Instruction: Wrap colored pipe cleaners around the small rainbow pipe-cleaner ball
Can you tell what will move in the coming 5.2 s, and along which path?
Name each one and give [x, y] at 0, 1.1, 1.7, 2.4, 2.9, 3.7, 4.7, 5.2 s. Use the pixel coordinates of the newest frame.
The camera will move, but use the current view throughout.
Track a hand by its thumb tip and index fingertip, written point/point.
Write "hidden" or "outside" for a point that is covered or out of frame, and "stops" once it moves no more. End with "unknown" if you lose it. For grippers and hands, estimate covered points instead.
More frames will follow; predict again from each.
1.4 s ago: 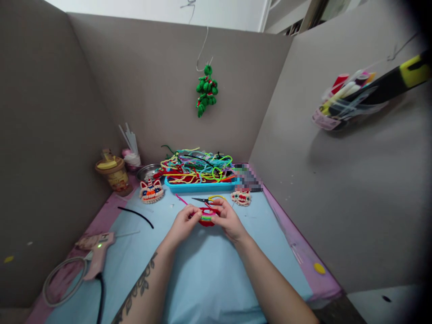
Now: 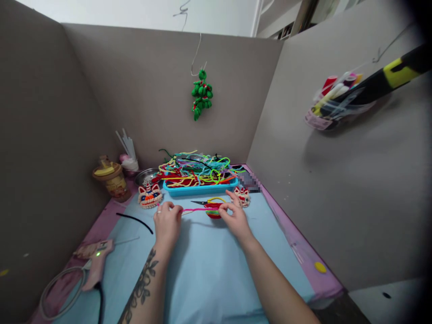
rainbow pipe-cleaner ball: [214, 212] [209, 216] [201, 232] [207, 219] [206, 216] [206, 211] [205, 210] [202, 214]
pink pipe cleaner: [194, 210] [193, 200] [183, 234] [201, 228] [199, 232] [201, 221] [201, 225] [205, 226]
left hand: [180, 211]/[181, 211] [174, 202]/[174, 204] unknown
right hand: [220, 210]/[219, 213] [215, 215]/[214, 219] [208, 230]/[206, 233] [213, 218]/[211, 221] [209, 218]/[207, 221] [209, 219]/[204, 220] [207, 219]/[203, 220] [212, 215]/[208, 215]

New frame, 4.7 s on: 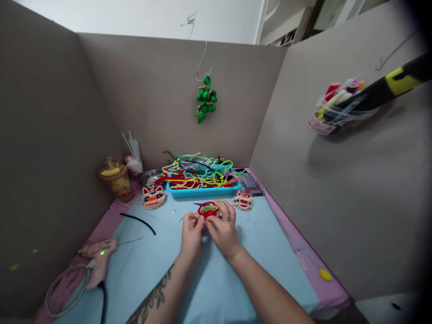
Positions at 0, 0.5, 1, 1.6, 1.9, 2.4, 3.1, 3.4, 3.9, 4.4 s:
rainbow pipe-cleaner ball: [208, 212] [206, 215] [208, 219] [206, 218] [208, 222] [205, 218] [201, 213] [202, 210] stops
pink pipe cleaner: [205, 227] [208, 227] [208, 229] [209, 230] [210, 230] [213, 232] [208, 218] stops
left hand: [203, 216]/[196, 218] [202, 217]/[198, 217] [204, 218]/[201, 216] [206, 221]/[209, 220] [204, 222]/[209, 219] [200, 217]/[203, 215] [200, 211]/[194, 208] [205, 215]/[200, 209] [205, 215]/[205, 211] [203, 214]/[202, 212]
right hand: [210, 221]/[206, 221] [216, 217]/[211, 216] [215, 219]/[211, 220] [213, 220]/[209, 222] [217, 219]/[213, 220] [230, 212]/[226, 215] [224, 212]/[219, 207] [211, 215]/[210, 218] [215, 215]/[219, 203] [214, 218]/[213, 221]

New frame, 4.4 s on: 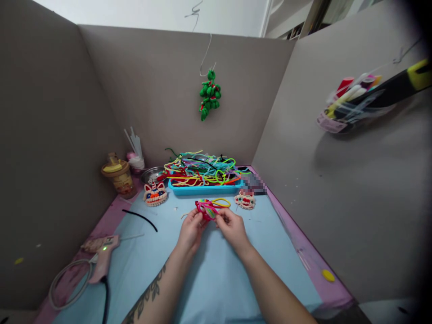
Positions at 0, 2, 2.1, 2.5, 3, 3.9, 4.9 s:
pink pipe cleaner: [209, 214] [195, 229] [198, 226] [201, 227] [213, 234] [210, 231] [210, 233]
right hand: [216, 216]/[215, 219] [211, 216]/[206, 216] [210, 216]/[206, 216] [211, 215]/[207, 217] [212, 218]/[205, 214] [214, 214]/[212, 215] [209, 219]/[205, 212]

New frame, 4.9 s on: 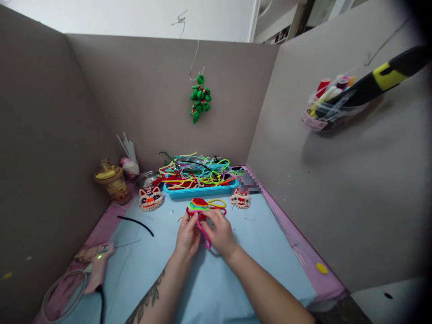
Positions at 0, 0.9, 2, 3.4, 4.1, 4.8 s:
pink pipe cleaner: [205, 235] [220, 215] [203, 245] [204, 247] [213, 247] [217, 248]
left hand: [199, 213]/[197, 208] [199, 213]/[193, 208] [206, 219]/[203, 212] [200, 214]/[194, 204] [205, 222]/[202, 212] [206, 221]/[202, 210]

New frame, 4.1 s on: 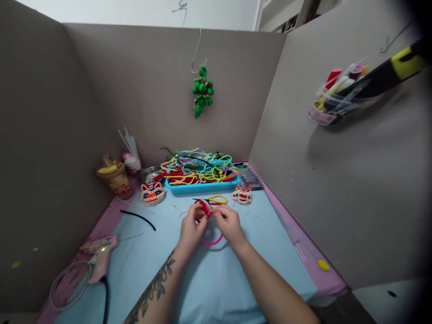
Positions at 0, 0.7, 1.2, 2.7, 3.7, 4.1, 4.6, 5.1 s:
rainbow pipe-cleaner ball: [204, 209] [203, 209] [202, 209] [201, 208] [206, 206] [205, 224] [211, 225] [211, 230]
pink pipe cleaner: [215, 242] [218, 242] [213, 239] [223, 229] [225, 229] [217, 195] [209, 194] [207, 197]
left hand: [206, 217]/[204, 208] [207, 217]/[203, 206] [206, 214]/[197, 207] [204, 213]/[197, 208] [198, 210]/[194, 202] [209, 223]/[208, 209] [211, 224]/[209, 219] [208, 221]/[211, 229]
right hand: [214, 208]/[210, 213] [212, 213]/[212, 216] [209, 214]/[209, 217] [211, 209]/[210, 211] [212, 214]/[211, 214] [210, 220]/[207, 214] [213, 211]/[211, 212] [212, 217]/[211, 218]

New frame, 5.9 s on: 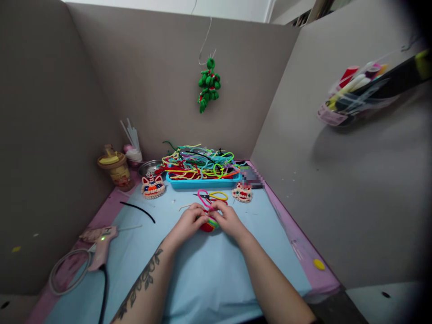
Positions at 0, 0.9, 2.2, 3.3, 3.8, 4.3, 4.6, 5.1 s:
rainbow pipe-cleaner ball: [209, 222] [212, 222] [212, 211] stops
pink pipe cleaner: [202, 198] [209, 198] [195, 194] [192, 196] [193, 199] [197, 196] [199, 197] [200, 191]
left hand: [209, 217]/[208, 222] [211, 218]/[213, 218] [205, 210]/[205, 213] [204, 213]/[208, 215] [207, 214]/[208, 218] [206, 211]/[205, 215] [201, 206]/[199, 207] [198, 207]/[202, 209]
right hand: [211, 212]/[209, 213] [214, 207]/[214, 207] [215, 216]/[214, 202] [208, 220]/[204, 214] [208, 218]/[206, 214] [208, 219]/[208, 208] [209, 215]/[212, 202] [211, 213]/[212, 209]

